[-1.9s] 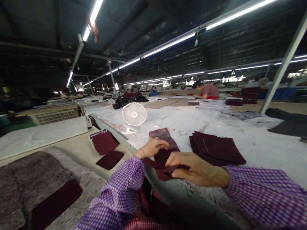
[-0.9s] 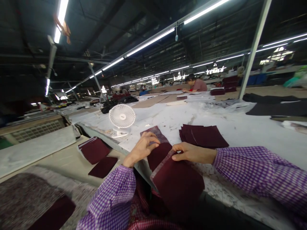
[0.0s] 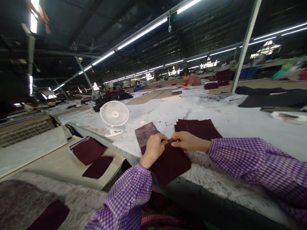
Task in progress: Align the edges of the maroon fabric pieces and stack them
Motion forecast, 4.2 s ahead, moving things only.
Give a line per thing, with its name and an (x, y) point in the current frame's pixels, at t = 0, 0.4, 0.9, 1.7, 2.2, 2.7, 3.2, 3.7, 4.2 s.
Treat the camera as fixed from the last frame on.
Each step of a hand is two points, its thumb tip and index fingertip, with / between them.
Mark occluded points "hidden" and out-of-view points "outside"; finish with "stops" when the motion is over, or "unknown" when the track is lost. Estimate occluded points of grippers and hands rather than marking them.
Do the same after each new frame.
maroon fabric piece: (170, 164) (172, 164) (173, 164) (171, 163) (169, 164) (169, 164) (188, 142) (196, 128) (196, 128)
maroon fabric piece: (145, 146) (145, 146) (145, 146) (145, 146) (145, 146) (145, 146) (145, 146) (151, 143) (100, 138)
left hand: (166, 141)/(169, 142) (168, 144)/(171, 146) (168, 145)/(172, 147) (155, 149)/(158, 151) (153, 151)/(155, 152) (146, 155)/(147, 153) (160, 173)/(154, 154) (146, 145)/(147, 151) (106, 139)/(109, 139)
right hand: (173, 142)/(173, 143) (176, 140)/(174, 141) (175, 138)/(171, 140) (177, 146)/(170, 148) (171, 148)/(156, 150) (164, 150)/(153, 147) (179, 131)/(182, 132) (165, 138)/(167, 140) (156, 146)/(155, 147)

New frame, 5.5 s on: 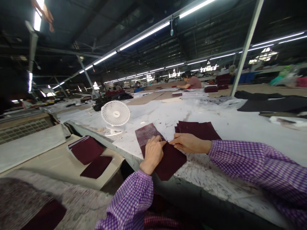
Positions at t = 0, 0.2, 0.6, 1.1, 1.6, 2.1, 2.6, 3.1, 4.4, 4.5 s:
maroon fabric piece: (169, 161) (170, 161) (170, 161) (168, 161) (168, 163) (168, 159) (167, 158) (194, 135) (198, 130) (198, 130)
maroon fabric piece: (144, 148) (144, 148) (144, 148) (144, 148) (144, 148) (144, 148) (144, 148) (144, 148) (111, 146) (109, 146)
left hand: (162, 144)/(167, 145) (162, 145)/(167, 146) (161, 146)/(165, 146) (149, 152)/(151, 152) (145, 155)/(148, 156) (149, 161)/(148, 152) (155, 171)/(147, 152) (160, 157)/(156, 153) unknown
right hand: (176, 146)/(173, 147) (175, 142)/(168, 141) (175, 144)/(165, 142) (174, 145)/(161, 146) (164, 149)/(150, 152) (161, 147)/(163, 147) (165, 150)/(165, 147) (192, 126)/(188, 123) (162, 145)/(163, 144) (161, 143)/(163, 143)

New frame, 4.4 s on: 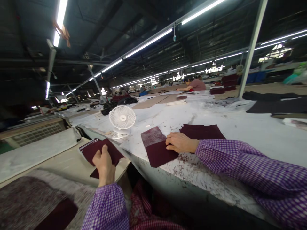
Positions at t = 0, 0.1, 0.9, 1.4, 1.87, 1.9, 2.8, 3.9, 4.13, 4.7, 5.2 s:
maroon fabric piece: (119, 148) (117, 148) (171, 165) (173, 165) (171, 166) (171, 165) (165, 169) (198, 141) (202, 135) stops
maroon fabric piece: (160, 153) (160, 153) (160, 153) (160, 153) (160, 153) (160, 153) (160, 153) (160, 153) (162, 152) (129, 142) (158, 153)
right hand: (167, 147)/(168, 147) (166, 146)/(168, 146) (173, 147)/(168, 139) (177, 145)/(174, 147) (175, 147)/(170, 150) (175, 147)/(170, 149) (165, 151)/(153, 156) (184, 139)/(182, 137) (170, 154)/(167, 150) (164, 152)/(165, 150) (165, 143)/(165, 144)

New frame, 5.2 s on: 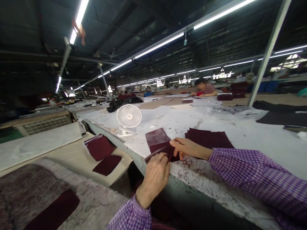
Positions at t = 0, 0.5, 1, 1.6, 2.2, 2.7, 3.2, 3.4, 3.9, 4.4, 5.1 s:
maroon fabric piece: (162, 154) (170, 166) (172, 167) (173, 166) (170, 165) (168, 166) (166, 163) (174, 152) (216, 142) stops
maroon fabric piece: (160, 146) (160, 146) (160, 146) (160, 146) (160, 146) (160, 146) (160, 146) (160, 146) (160, 146) (171, 152) (170, 161)
left hand: (169, 161)/(170, 161) (166, 146)/(168, 144) (169, 147)/(173, 147) (169, 147)/(174, 149) (153, 153)/(157, 154) (151, 154)/(154, 155) (151, 148)/(155, 146) (161, 153)/(162, 148) (170, 160)/(171, 162) (163, 156)/(166, 157) (168, 149)/(167, 157)
right hand: (171, 145)/(170, 146) (178, 155)/(173, 149) (179, 156)/(174, 153) (178, 150)/(171, 145) (180, 150)/(170, 149) (169, 151)/(157, 154) (167, 152)/(168, 149) (175, 139)/(178, 140) (206, 125)/(204, 124) (194, 132)/(189, 132) (173, 163)/(175, 161)

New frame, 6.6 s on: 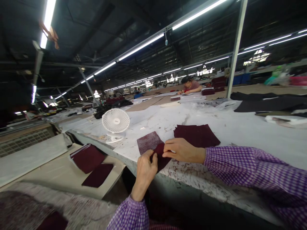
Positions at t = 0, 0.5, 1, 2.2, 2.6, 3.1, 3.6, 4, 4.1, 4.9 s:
maroon fabric piece: (160, 155) (155, 150) hidden (161, 171) (166, 169) (167, 168) (167, 168) (167, 168) (167, 168) (163, 168)
left hand: (156, 154)/(157, 159) (145, 148)/(143, 152) unknown
right hand: (163, 155)/(166, 154) (163, 165)/(161, 159) (163, 160)/(162, 159) (170, 159)/(163, 150) (172, 155)/(168, 154) (171, 156)/(169, 153) (171, 151)/(167, 150) (171, 155)/(168, 154) (171, 154)/(168, 153) (172, 149)/(164, 148)

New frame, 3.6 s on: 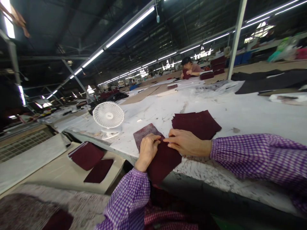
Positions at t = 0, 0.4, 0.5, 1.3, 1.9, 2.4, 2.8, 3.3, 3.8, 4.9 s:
maroon fabric piece: (164, 162) (164, 162) (164, 161) (161, 162) (155, 165) (154, 163) (168, 144) (195, 128) stops
maroon fabric piece: (152, 160) (152, 160) (152, 160) (152, 160) (152, 160) (152, 160) (152, 160) (152, 160) (158, 151) (143, 143)
left hand: (158, 141)/(163, 138) (160, 141)/(166, 141) (161, 141)/(166, 142) (155, 144)/(159, 145) (144, 152)/(148, 150) (135, 158)/(142, 153) (142, 156)/(144, 152) (165, 167)/(164, 158) (152, 157)/(155, 160) (139, 137)/(140, 141)
right hand: (169, 142)/(165, 141) (169, 146)/(166, 144) (169, 145)/(166, 144) (170, 140)/(162, 139) (167, 142)/(155, 146) (159, 145)/(149, 141) (173, 129)/(177, 130) (194, 117)/(192, 115) (193, 108)/(190, 108) (160, 149)/(162, 147)

